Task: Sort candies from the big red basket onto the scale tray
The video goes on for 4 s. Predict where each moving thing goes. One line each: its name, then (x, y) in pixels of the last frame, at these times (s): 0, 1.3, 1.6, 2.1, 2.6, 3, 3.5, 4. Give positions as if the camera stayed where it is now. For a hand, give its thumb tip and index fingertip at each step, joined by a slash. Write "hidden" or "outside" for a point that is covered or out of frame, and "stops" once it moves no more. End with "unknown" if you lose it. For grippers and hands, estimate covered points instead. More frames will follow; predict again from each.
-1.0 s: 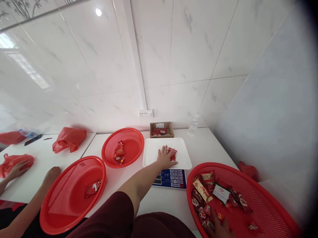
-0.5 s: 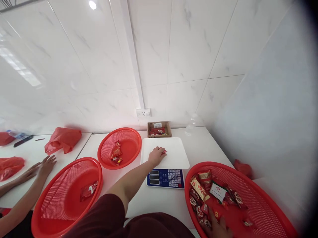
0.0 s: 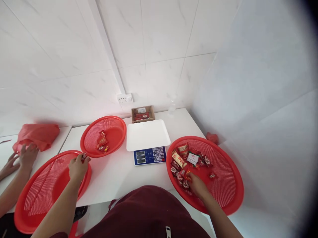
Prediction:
bunch of red and white wrapped candies: (83, 158) (64, 174) stops
orange-red snack packet with yellow picture: hidden hidden hidden (184, 160) (167, 169) (151, 146) (145, 140) (145, 140)
red packet with gold lettering: (183, 149) (183, 149) (183, 149) hidden hidden hidden hidden (208, 166)
long cream and red snack packet: (179, 159) (179, 159) (179, 159) (179, 159) (179, 159) (179, 159) (189, 163) (198, 166)
left hand: (89, 154)/(84, 154) (116, 156)/(109, 145) (127, 160)/(122, 148) (139, 164)/(137, 152) (162, 173)/(162, 163) (151, 149)/(151, 148) (150, 165)/(149, 165) (151, 167)/(150, 167)
right hand: (191, 180)/(187, 174) (183, 162)/(185, 155) (190, 165)/(189, 163) (184, 158)/(183, 153) (174, 164)/(171, 158) (185, 164)/(184, 159) (186, 168)/(184, 162) (202, 161)/(202, 162)

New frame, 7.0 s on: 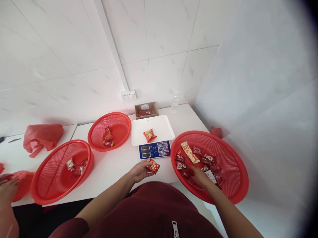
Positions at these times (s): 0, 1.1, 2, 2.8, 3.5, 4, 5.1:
red packet with gold lettering: (154, 166) (140, 162) (146, 147) (145, 150) (137, 135) (142, 130) (142, 130)
small flat red and white candy packet: hidden (158, 127) (151, 125) stops
left hand: (153, 163)/(153, 161) (140, 163)/(140, 158) (145, 142)/(145, 146) (149, 150)/(150, 151) (142, 139)/(139, 135) (146, 133)/(142, 129) (125, 162)/(127, 159)

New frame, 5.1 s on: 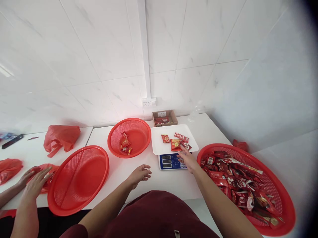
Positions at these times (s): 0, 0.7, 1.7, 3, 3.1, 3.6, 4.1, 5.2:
bunch of small dark red candies: (186, 145) (186, 145) (186, 145) (186, 145) (186, 145) (186, 145) (186, 145) (180, 133)
left hand: (151, 172)/(151, 169) (152, 169)/(150, 167) (147, 171)/(146, 169) (157, 175)/(156, 172) (159, 176)/(158, 173) (163, 175)/(162, 173) (176, 160)/(175, 145) (182, 141)/(181, 136)
right hand: (178, 151)/(180, 146) (181, 155)/(179, 153) (162, 145)/(163, 139) (199, 180)/(201, 172) stops

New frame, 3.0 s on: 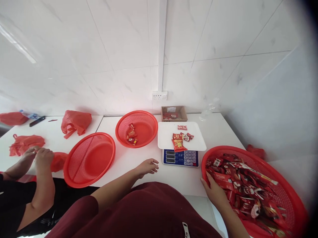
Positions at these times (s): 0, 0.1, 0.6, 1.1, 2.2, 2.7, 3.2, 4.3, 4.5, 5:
orange-red snack packet with yellow picture: (178, 145) (178, 145) (178, 145) (178, 145) (185, 138) (169, 139) (105, 142) (103, 163) stops
red packet with gold lettering: (177, 137) (177, 137) (177, 137) (177, 137) hidden (172, 134) hidden (91, 172) stops
bunch of small dark red candies: (188, 137) (188, 137) (188, 137) (188, 137) (189, 128) (169, 129) (103, 140) (96, 154) stops
small flat red and white candy packet: (182, 127) (182, 127) (182, 127) (182, 127) (182, 127) (182, 127) (182, 127) (179, 157) (164, 153) hidden
left hand: (160, 167)/(159, 164) (161, 168)/(160, 165) (165, 168)/(165, 166) (180, 155)/(181, 141) (189, 138)/(188, 133) (175, 129)/(171, 129) (110, 139)/(106, 139) (163, 153)/(164, 155) (146, 146)/(147, 148) (118, 144)/(119, 140)
right hand: (202, 178)/(204, 171) (202, 178)/(204, 171) (203, 178)/(205, 172) (203, 177)/(205, 172) (203, 177)/(203, 172) (203, 178)/(203, 173) (203, 178)/(205, 171) (161, 158)/(156, 150) (177, 161)/(174, 150) (220, 185)/(229, 175)

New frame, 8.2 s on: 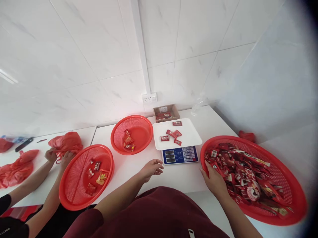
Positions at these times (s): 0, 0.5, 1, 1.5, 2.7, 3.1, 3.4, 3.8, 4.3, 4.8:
bunch of flat red candy packets: (172, 134) (172, 134) (180, 128) (180, 133) (176, 136) stops
left hand: (163, 165)/(163, 164) (170, 145)/(164, 134) (185, 142)/(180, 127) (185, 136)/(183, 129) (151, 174)/(145, 164) (152, 176)/(146, 164) (152, 177)/(147, 165) (162, 178)/(162, 171) (162, 177)/(162, 172) (145, 159)/(146, 155)

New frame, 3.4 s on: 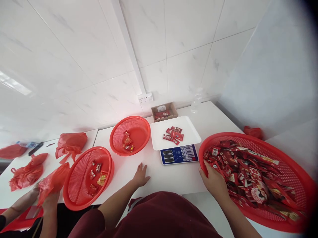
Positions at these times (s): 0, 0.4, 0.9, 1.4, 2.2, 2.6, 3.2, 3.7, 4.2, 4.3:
left hand: (150, 178)/(146, 165) (160, 179)/(160, 172) (159, 178)/(160, 173) (142, 160)/(143, 156) (134, 150)/(133, 147) (128, 148)/(127, 152) (173, 146)/(170, 134) (182, 142)/(181, 130) (178, 138)/(177, 132) (176, 135)/(175, 131)

